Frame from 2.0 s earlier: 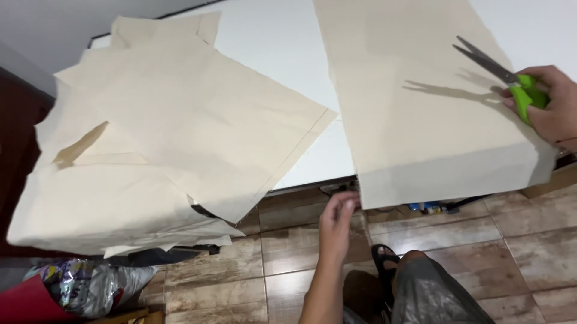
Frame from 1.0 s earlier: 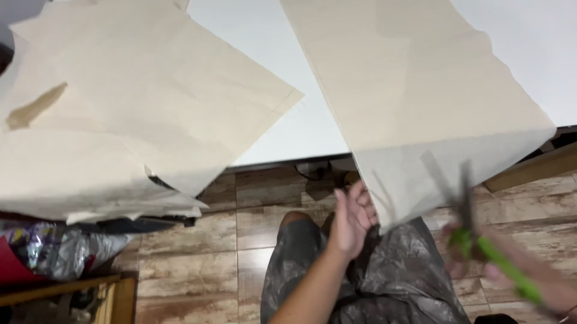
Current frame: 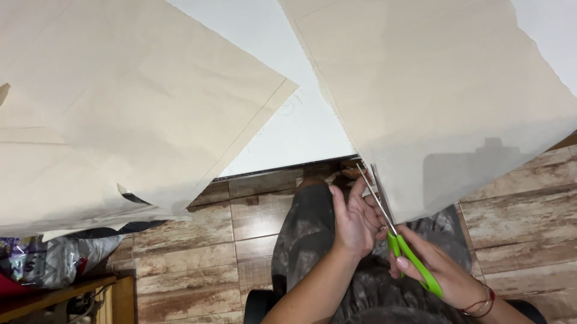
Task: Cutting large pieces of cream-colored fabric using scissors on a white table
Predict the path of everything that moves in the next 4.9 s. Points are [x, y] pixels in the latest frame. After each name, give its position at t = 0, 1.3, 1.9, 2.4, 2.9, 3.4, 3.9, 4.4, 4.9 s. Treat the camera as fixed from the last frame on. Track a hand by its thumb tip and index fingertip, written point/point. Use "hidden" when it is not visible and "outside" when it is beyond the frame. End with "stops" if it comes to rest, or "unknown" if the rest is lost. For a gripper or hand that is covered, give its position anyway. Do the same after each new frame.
green-handled scissors: [395, 234] [398, 229] [406, 230] [408, 236] [403, 237] [404, 239] [408, 241] [406, 243] [408, 236]
long cream fabric panel: [428, 86] [423, 102] [426, 101] [431, 100] [434, 101] [433, 102] [434, 101] [436, 97] [437, 96]
left hand: [332, 186]/[379, 173] [350, 197]/[392, 214] [355, 199]/[395, 223] [357, 191]/[385, 194] [350, 192]/[391, 194] [351, 194]/[387, 196] [378, 192]/[381, 189] [374, 188]/[375, 185] [377, 191]/[375, 188]
right hand: [395, 256]/[379, 238] [393, 252]/[395, 255] [403, 257]/[399, 249] [407, 261]/[390, 241] [401, 262]/[387, 243] [401, 263]/[389, 244] [401, 264]/[390, 245] [400, 268]/[392, 248] [403, 259]/[389, 240]

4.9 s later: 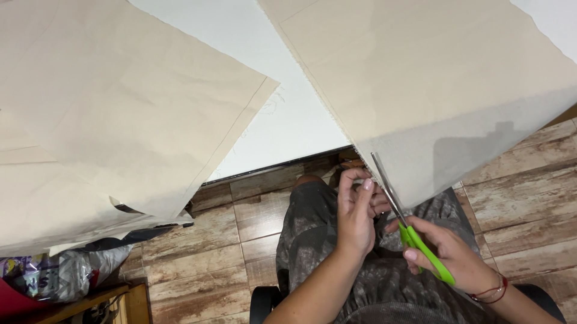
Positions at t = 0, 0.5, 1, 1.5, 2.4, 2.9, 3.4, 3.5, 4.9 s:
green-handled scissors: [405, 226] [404, 226] [404, 230] [436, 274] [407, 230] [391, 228] [389, 225] [389, 225] [385, 221]
long cream fabric panel: [419, 81] [417, 82] [419, 82] [420, 82] [415, 82] [409, 82] [407, 83] [406, 83] [400, 82]
left hand: [370, 183]/[368, 180] [374, 183]/[371, 183] [378, 188]/[375, 187] [378, 181]/[373, 183] [379, 203]/[383, 211] [374, 209]/[377, 226] [376, 214]/[377, 229] [376, 215]/[377, 231] [382, 239]/[381, 246]
right hand: [402, 250]/[387, 231] [400, 249]/[389, 234] [398, 255]/[390, 236] [450, 302]/[416, 280] [409, 255]/[386, 237] [392, 259]/[374, 234] [387, 252]/[376, 239] [386, 253]/[378, 240] [380, 246]/[371, 232]

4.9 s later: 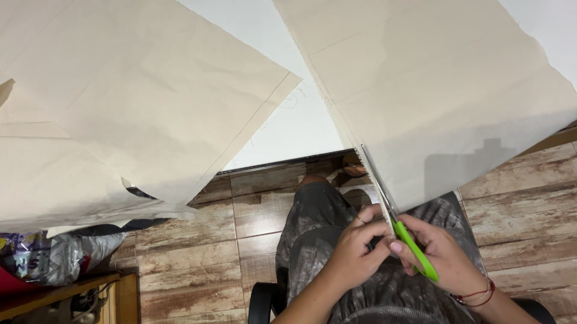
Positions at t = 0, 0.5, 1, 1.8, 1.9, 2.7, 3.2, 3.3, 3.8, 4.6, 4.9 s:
green-handled scissors: [396, 221] [389, 213] [390, 211] [386, 195] [386, 194] [380, 178] [383, 177] [397, 184] [541, 63] outside [488, 25]
long cream fabric panel: [424, 83] [419, 82] [420, 81] [414, 73] [414, 74] [408, 70] [410, 66] [408, 62] [392, 45] outside [435, 2]
left hand: [394, 238]/[391, 245] [389, 244]/[393, 244] [389, 249]/[396, 250] [393, 259]/[394, 265] [394, 258]/[396, 264] [399, 264]/[398, 269] [397, 258]/[397, 262] [392, 252]/[391, 261] [387, 215]/[386, 230] [430, 142]/[434, 140] [395, 68]/[372, 68]
right hand: [389, 245]/[379, 231] [385, 238]/[378, 212] [385, 235]/[376, 214] [379, 215]/[367, 206] [379, 213]/[369, 206] [372, 198]/[362, 192] [378, 198]/[370, 201] [406, 208]/[388, 215] [509, 113]/[508, 70] outside [508, 46]/[501, 9]

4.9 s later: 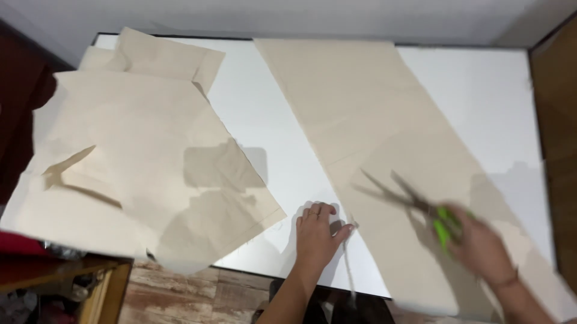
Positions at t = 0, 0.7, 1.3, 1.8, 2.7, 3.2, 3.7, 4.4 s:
green-handled scissors: [430, 211] [413, 274] [365, 231] [362, 230] [354, 208] [349, 205] [341, 188] [331, 168]
long cream fabric panel: [401, 176] [402, 166] [393, 168] [393, 158] [390, 155] [388, 153] [387, 151] [384, 145]
left hand: [349, 226]/[336, 216] [354, 228]/[354, 231] [355, 237]/[357, 241] [352, 240]/[355, 245] [352, 239]/[353, 245] [348, 243]/[348, 248] [348, 244]/[350, 250] [347, 243]/[349, 255]
right hand: [438, 233]/[442, 203] [420, 287]/[403, 287] [363, 244]/[362, 249] [358, 244]/[359, 251] [348, 217]/[351, 225] [343, 215]/[346, 221] [335, 197]/[339, 208] [322, 178]/[326, 187]

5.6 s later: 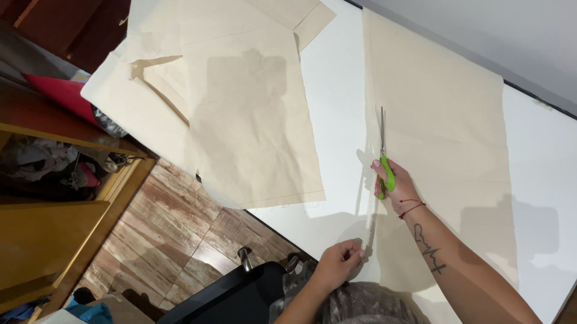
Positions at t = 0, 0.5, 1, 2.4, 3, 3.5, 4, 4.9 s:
green-handled scissors: [383, 155] [381, 142] [379, 136] [402, 206] [430, 302] outside outside [437, 262]
long cream fabric panel: [442, 178] [438, 175] [436, 171] [440, 178] [453, 211] [454, 233] [452, 238] [444, 216]
left hand: [363, 252]/[358, 262] [360, 253]/[354, 266] [358, 254]/[351, 264] [337, 239]/[338, 242] [337, 228]/[334, 244] [383, 247]/[387, 234] [407, 284]/[406, 231] [375, 250]/[381, 238]
right hand: [374, 161]/[371, 172] [371, 146]/[367, 153] [369, 141]/[370, 154] [399, 222]/[396, 204] outside/[440, 295] outside outside [451, 256]/[459, 235]

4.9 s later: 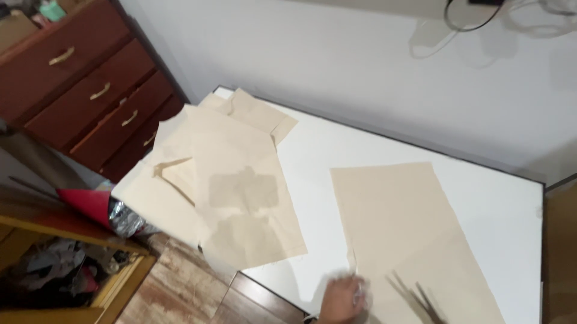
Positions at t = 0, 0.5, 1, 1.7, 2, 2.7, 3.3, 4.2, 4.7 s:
green-handled scissors: [431, 311] [415, 299] [383, 301] [361, 258] [359, 258] [357, 251] [353, 242] [342, 226] [337, 213]
long cream fabric panel: [410, 252] [408, 256] [409, 254] [410, 250] [409, 249] [407, 248] [404, 246] [398, 240] [394, 237]
left hand: [362, 296]/[365, 284] [362, 272]/[349, 271] [344, 250]/[349, 264] [353, 261]/[355, 269] [352, 266]/[352, 271] [352, 268]/[353, 274] [350, 271]/[351, 278] [345, 270]/[346, 277] [345, 268]/[345, 277]
right hand: [441, 301]/[442, 279] [417, 319]/[408, 302] [389, 313]/[375, 313] [359, 264]/[355, 270] [358, 264]/[354, 271] [353, 258]/[353, 265] [350, 248]/[349, 256] [340, 233]/[339, 238] [332, 219]/[330, 226]

